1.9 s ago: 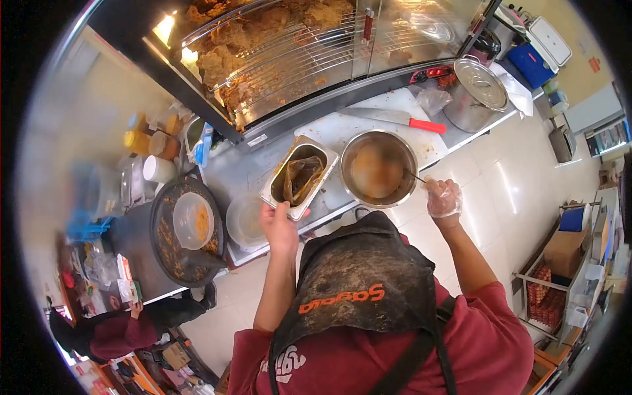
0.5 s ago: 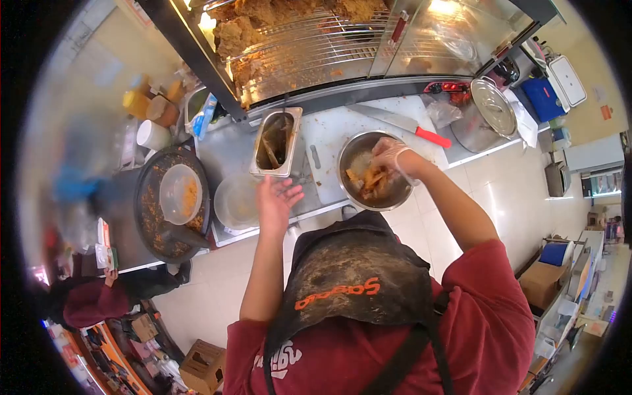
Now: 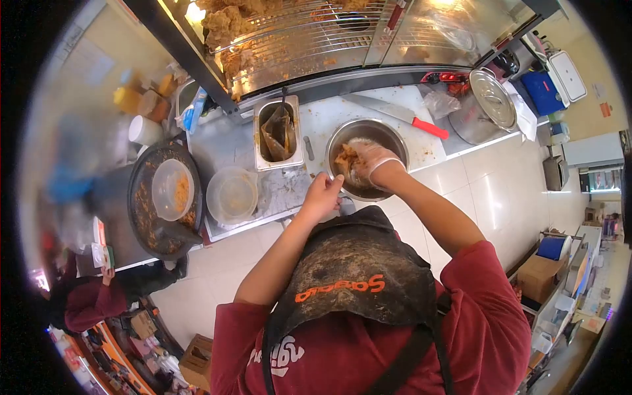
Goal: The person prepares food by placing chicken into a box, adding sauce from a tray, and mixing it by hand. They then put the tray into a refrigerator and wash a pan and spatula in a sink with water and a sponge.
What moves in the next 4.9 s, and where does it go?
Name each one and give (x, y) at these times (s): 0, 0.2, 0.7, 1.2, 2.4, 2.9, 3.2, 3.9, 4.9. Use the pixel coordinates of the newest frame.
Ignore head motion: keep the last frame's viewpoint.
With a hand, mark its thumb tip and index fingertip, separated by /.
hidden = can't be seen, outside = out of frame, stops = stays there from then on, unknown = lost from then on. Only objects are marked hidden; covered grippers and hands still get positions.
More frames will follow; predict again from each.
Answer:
round steel mixing bowl: (367, 159) (366, 159) (365, 165) (335, 202) (145, 306) (129, 284) (120, 274) (113, 264) (123, 264)
fried chicken pieces: (349, 160) (357, 162) (358, 178) hidden (145, 319) (136, 297) (111, 295) (110, 280) (120, 278)
left hand: (344, 176)/(334, 186) (343, 177)/(333, 185) (337, 181)/(337, 178) (307, 231)/(307, 221) (154, 332)/(155, 332) (132, 311)/(132, 307) (123, 299)/(123, 294) (113, 284)/(115, 283) (120, 281)/(121, 276)
right hand: (358, 171)/(355, 149) (369, 178)/(358, 146) (360, 176)/(362, 163) (331, 225)/(322, 213) (149, 314)/(136, 309) (130, 299)/(132, 292) (118, 299)/(106, 289) (112, 287)/(109, 266) (122, 282)/(119, 270)

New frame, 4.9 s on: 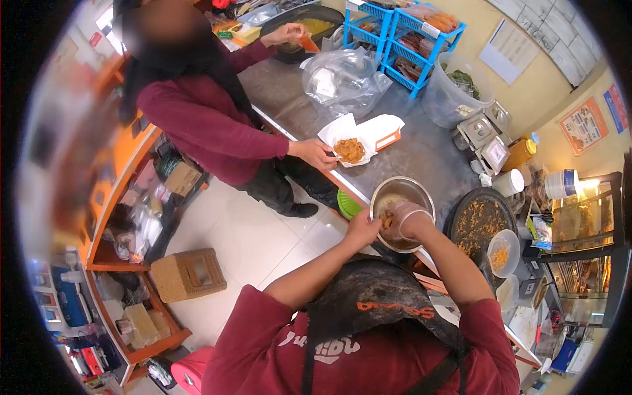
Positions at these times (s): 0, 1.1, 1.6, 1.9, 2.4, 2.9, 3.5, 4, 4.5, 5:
fried chicken pieces: (388, 219) (393, 215) (402, 213) (396, 212) (393, 209) (391, 203) (383, 200) (387, 208) (384, 215) (394, 215)
right hand: (391, 229)/(392, 210) (398, 222)/(397, 197) (408, 209)/(403, 198) (404, 222)/(406, 202) (398, 218)/(397, 199) (391, 209)/(392, 202) (383, 213)/(389, 204) (392, 220)/(399, 204) (387, 222)/(389, 190) (401, 217)/(400, 202)

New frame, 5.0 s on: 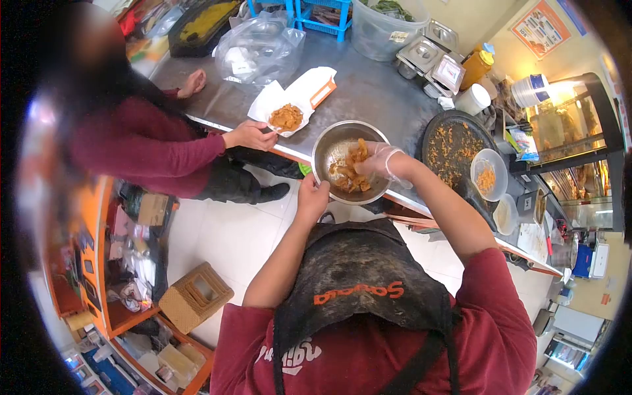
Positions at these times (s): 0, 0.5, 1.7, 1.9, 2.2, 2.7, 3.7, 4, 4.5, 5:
round steel mixing bowl: (352, 162) (354, 160) (350, 155) (344, 172) (339, 185) (325, 160) (306, 180) (306, 184) (314, 172) (325, 169)
fried chicken pieces: (351, 170) (340, 166) (335, 165) (334, 185) (339, 201) (340, 154) (276, 115) (276, 119) stops
left hand: (327, 182)/(328, 175) (327, 181)/(328, 174) (325, 172)/(320, 174) (318, 175)/(318, 176) (314, 178)/(315, 183) (298, 175)/(299, 179) (285, 207)/(285, 209) (285, 212)/(286, 214) (290, 199)/(291, 199) (302, 193)/(304, 192)
right hand: (358, 170)/(353, 154) (347, 172)/(345, 153) (336, 184)/(332, 153) (328, 197)/(322, 184) (328, 190)/(320, 194) (345, 127)/(320, 140) (266, 114)/(272, 106) (270, 116)/(276, 105) (309, 169)/(312, 154) (283, 114)/(281, 105)

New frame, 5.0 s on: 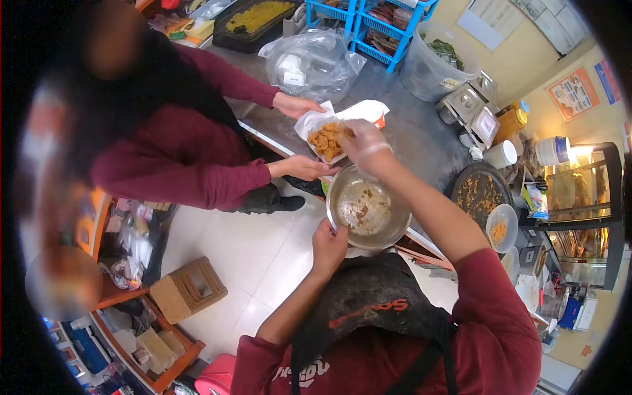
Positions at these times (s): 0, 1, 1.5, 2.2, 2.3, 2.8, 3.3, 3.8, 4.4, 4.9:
round steel mixing bowl: (369, 206) (500, 275) (523, 341) (543, 324) (544, 321) (548, 311) (546, 305) (536, 293) stops
left hand: (344, 225)/(344, 224) (484, 278)/(489, 273) (522, 340)/(523, 340) (545, 316)/(544, 315) (546, 312)/(545, 312) (549, 306)/(548, 306) (546, 305)/(544, 306) (535, 294)/(531, 295) (555, 305)/(555, 303) (548, 288)/(541, 288)
right hand: (341, 145)/(339, 134) (409, 371)/(406, 370) (525, 367)/(527, 363) (539, 322)/(541, 319) (536, 325)/(536, 322) (545, 313)/(547, 309) (545, 310)/(545, 306) (554, 298)/(552, 294) (557, 302)/(557, 298) (548, 307)/(542, 305)

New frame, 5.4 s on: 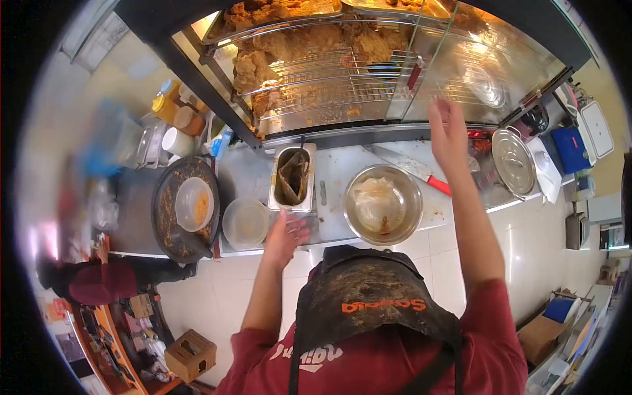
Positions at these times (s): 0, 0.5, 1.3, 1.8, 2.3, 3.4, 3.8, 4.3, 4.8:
rectangular steel sauce tray: (292, 177) (292, 179) (292, 186) (299, 196) (482, 249) (505, 234) (546, 264) (526, 370) outside
round steel mixing bowl: (383, 204) (383, 204) (382, 204) (465, 270) (503, 269) hidden hidden hidden hidden
metal sauce spoon: (301, 146) hidden hidden hidden hidden hidden (544, 274) (523, 377) outside
sliding glass food warmer door with red handle: (454, 79) (378, 72) (329, 81) (329, 81) hidden hidden hidden hidden hidden
left hand: (281, 210)/(296, 219) (281, 203)/(287, 197) (277, 207)/(286, 204) (297, 222)/(294, 212) (488, 252)/(484, 244) (511, 230)/(509, 225) (555, 262)/(554, 259) (533, 370)/(531, 369) outside
right hand: (428, 114)/(435, 107) (305, 88)/(324, 80) (408, 227)/(407, 230) (475, 294)/(469, 293) (502, 286)/(497, 286) (507, 280)/(502, 285) (454, 363)/(443, 365) outside outside

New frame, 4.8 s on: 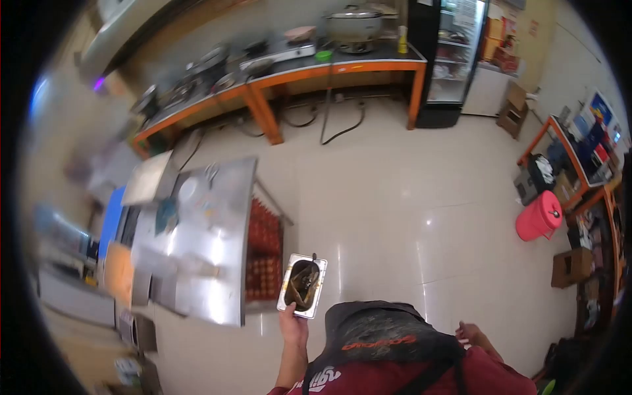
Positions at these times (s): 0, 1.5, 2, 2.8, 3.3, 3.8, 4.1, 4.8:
rectangular steel sauce tray: (303, 284) (399, 59) (416, 55) (446, 48) (443, 49) hidden hidden hidden
metal sauce spoon: (313, 262) (403, 54) (417, 50) hidden hidden hidden hidden hidden
black-framed glass refrigerator door: (454, 54) (445, 19) (450, 18) (477, 31) (466, 29) (439, 28) (421, 24) hidden
left hand: (294, 308)/(292, 297) (395, 61)/(394, 60) (414, 56)/(411, 57) (443, 50)/(443, 50) (444, 47)/(443, 54) (379, 80)/(380, 89) (332, 87)/(335, 96) (267, 73)/(273, 82)
right hand: (461, 316)/(455, 326) (437, 39)/(433, 32) (434, 38)/(433, 38) (477, 67)/(483, 66) (473, 66)/(480, 66) (439, 69)/(446, 75) (373, 59)/(375, 64) (290, 35)/(290, 40)

